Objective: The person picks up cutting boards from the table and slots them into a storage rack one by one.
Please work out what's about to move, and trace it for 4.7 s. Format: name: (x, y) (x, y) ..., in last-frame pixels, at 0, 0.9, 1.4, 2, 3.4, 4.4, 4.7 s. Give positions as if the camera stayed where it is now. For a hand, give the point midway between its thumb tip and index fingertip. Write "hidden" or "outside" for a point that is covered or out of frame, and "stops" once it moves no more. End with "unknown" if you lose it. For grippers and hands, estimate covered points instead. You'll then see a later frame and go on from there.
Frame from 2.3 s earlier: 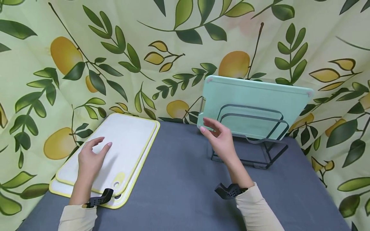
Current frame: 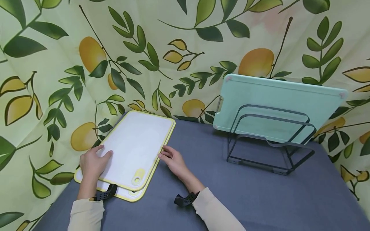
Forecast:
white cutting board with yellow rim: (134, 147) (140, 151) (145, 151) (147, 147) (152, 139) (161, 144) (165, 144)
left hand: (105, 151) (110, 153) (113, 153) (112, 146) (114, 122) (132, 119) (138, 120)
right hand: (161, 151) (170, 148) (172, 148) (174, 146) (193, 136) (205, 127) (207, 126)

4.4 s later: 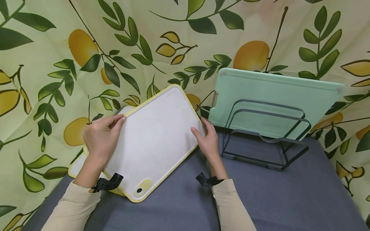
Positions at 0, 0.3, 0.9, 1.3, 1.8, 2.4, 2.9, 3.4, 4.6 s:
white cutting board with yellow rim: (151, 140) (156, 140) (160, 145) (161, 146) (161, 145) (159, 144) (159, 144) (159, 144) (164, 134)
left hand: (123, 115) (128, 116) (140, 117) (143, 117) (141, 119) (108, 144) (116, 159) (124, 165) (127, 141)
right hand: (199, 123) (201, 122) (205, 121) (206, 122) (205, 123) (206, 122) (205, 123) (205, 123) (210, 123)

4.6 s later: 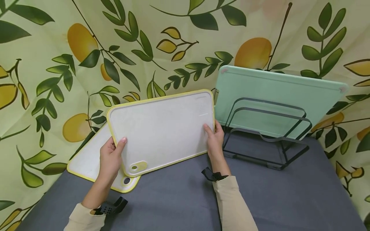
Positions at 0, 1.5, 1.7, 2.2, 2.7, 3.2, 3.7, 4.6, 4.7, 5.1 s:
white cutting board with yellow rim: (164, 132) (171, 123) (171, 123) (167, 119) (164, 114) (165, 113) (169, 112) (211, 117) (214, 118) (228, 112)
left hand: (126, 138) (125, 121) (125, 121) (120, 119) (114, 114) (113, 110) (115, 106) (159, 106) (163, 106) (177, 104)
right hand: (210, 121) (215, 121) (215, 121) (217, 116) (220, 112) (228, 112) (231, 114) (278, 115) (281, 115) (300, 115)

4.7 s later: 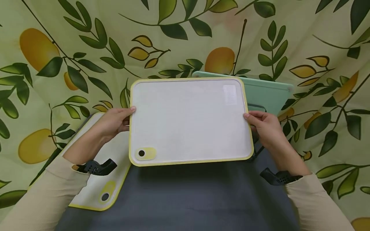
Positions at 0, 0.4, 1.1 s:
white cutting board with yellow rim: (191, 121) (203, 114) hidden
left hand: (139, 113) (154, 110) unknown
right hand: (247, 113) (262, 112) unknown

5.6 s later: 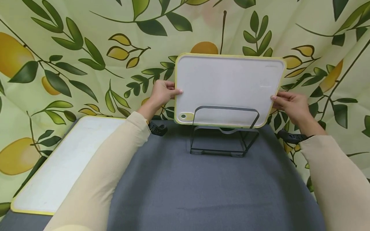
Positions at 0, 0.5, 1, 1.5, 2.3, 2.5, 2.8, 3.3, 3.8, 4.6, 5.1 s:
white cutting board with yellow rim: (227, 92) (225, 96) (223, 103) (223, 106) stops
white cutting board with yellow rim: (75, 158) (75, 158) (75, 158) (75, 158) (75, 158) (75, 158) (75, 158) (75, 158) (75, 158) (62, 166) (57, 170)
left hand: (183, 88) (183, 93) (182, 100) (180, 104) (176, 110) (161, 117) (137, 131) (86, 151) (54, 168) (34, 179) (37, 174)
right hand: (276, 95) (274, 101) (270, 110) (267, 112) (272, 108) (270, 108) (261, 112) (218, 124) (189, 131) (150, 137) (144, 138)

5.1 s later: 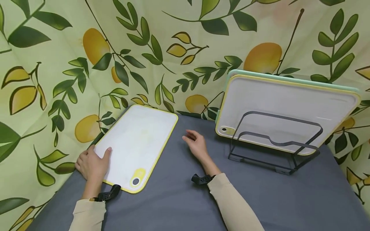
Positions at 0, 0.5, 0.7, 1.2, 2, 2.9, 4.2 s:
white cutting board with yellow rim: (134, 144) (137, 144) (139, 144) (140, 145) (139, 145) (139, 147) (145, 154)
left hand: (98, 149) (104, 147) (107, 149) (105, 149) (92, 161) (87, 162) (96, 159)
right hand: (186, 133) (187, 134) (187, 134) (186, 125) (180, 117) (179, 117) (194, 126)

